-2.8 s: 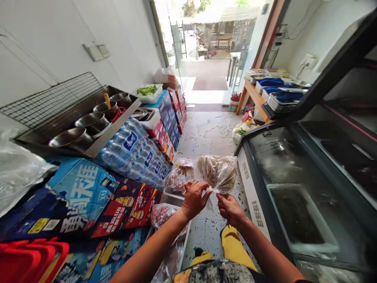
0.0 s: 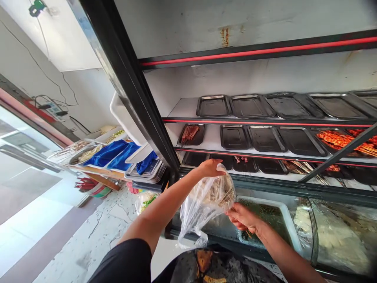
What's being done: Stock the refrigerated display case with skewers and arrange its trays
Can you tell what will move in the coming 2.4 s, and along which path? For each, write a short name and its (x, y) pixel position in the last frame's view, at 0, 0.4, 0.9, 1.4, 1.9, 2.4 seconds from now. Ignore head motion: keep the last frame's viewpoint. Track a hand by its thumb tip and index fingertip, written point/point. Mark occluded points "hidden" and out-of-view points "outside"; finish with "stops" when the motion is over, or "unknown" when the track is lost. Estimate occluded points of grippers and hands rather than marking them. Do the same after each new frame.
bundle of skewers in a clear plastic bag: (213, 194) (205, 194) (205, 197) (210, 194) (213, 185) (215, 177)
left hand: (223, 172)/(221, 162) (209, 158)/(207, 162) (196, 160)/(192, 167) (189, 175)/(198, 188) (188, 170)/(200, 180) (191, 171)/(187, 162)
right hand: (222, 210)/(231, 213) (212, 214)/(222, 216) (223, 224)/(229, 226) (225, 219)/(232, 220) (227, 211)/(235, 215) (227, 204)/(234, 208)

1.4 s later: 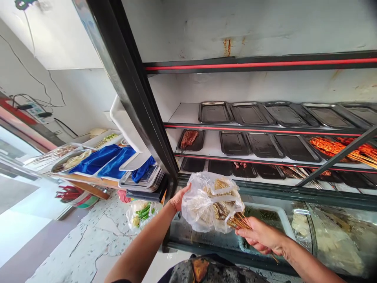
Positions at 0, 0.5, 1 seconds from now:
bundle of skewers in a clear plastic bag: (214, 204) (218, 194) (220, 185)
left hand: (191, 183)/(201, 196) (189, 178)/(202, 188) (195, 179)/(189, 169)
right hand: (233, 230)/(240, 231) (236, 222)/(244, 225) (234, 214)/(241, 218)

